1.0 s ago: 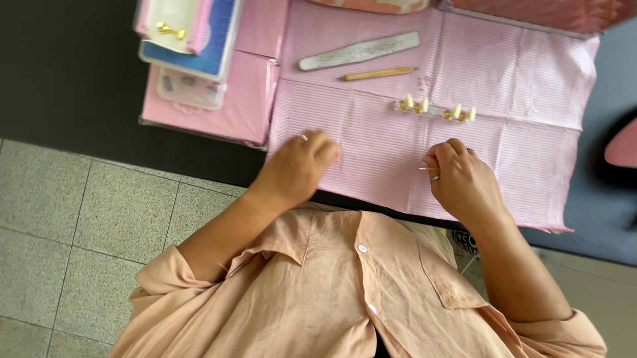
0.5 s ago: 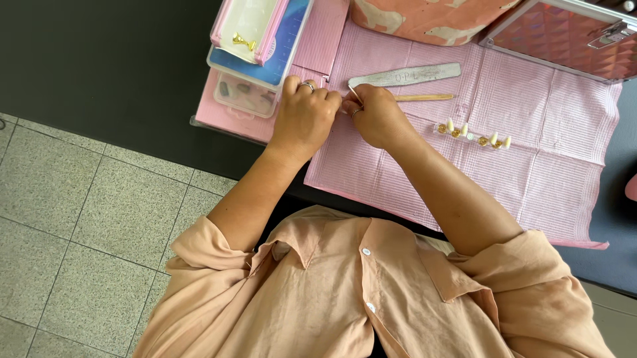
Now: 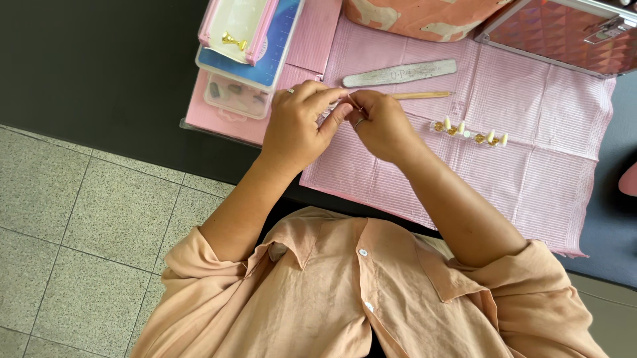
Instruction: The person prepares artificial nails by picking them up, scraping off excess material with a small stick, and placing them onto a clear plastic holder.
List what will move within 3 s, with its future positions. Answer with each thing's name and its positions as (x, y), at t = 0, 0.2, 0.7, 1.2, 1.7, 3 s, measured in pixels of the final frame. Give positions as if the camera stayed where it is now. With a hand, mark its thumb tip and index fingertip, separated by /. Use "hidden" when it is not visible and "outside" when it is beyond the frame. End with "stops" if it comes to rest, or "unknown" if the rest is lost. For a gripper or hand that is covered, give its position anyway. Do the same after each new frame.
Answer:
clear nail holder with artificial nails on gold stands: (468, 134) (468, 134) (468, 134) (468, 134) (458, 158) (453, 149)
small thin wooden stick: (353, 101) (358, 93) (370, 73) (381, 54) (382, 56) hidden
left hand: (343, 104)/(345, 96) (358, 103)/(359, 101) (371, 84)/(366, 91) (358, 59)/(354, 59) (426, 158)/(426, 146) (426, 150)/(429, 134)
right hand: (349, 112)/(345, 108) (353, 119)/(349, 122) (407, 124)/(409, 101) (519, 155)/(531, 132) (495, 169)/(499, 157) (482, 159)/(488, 146)

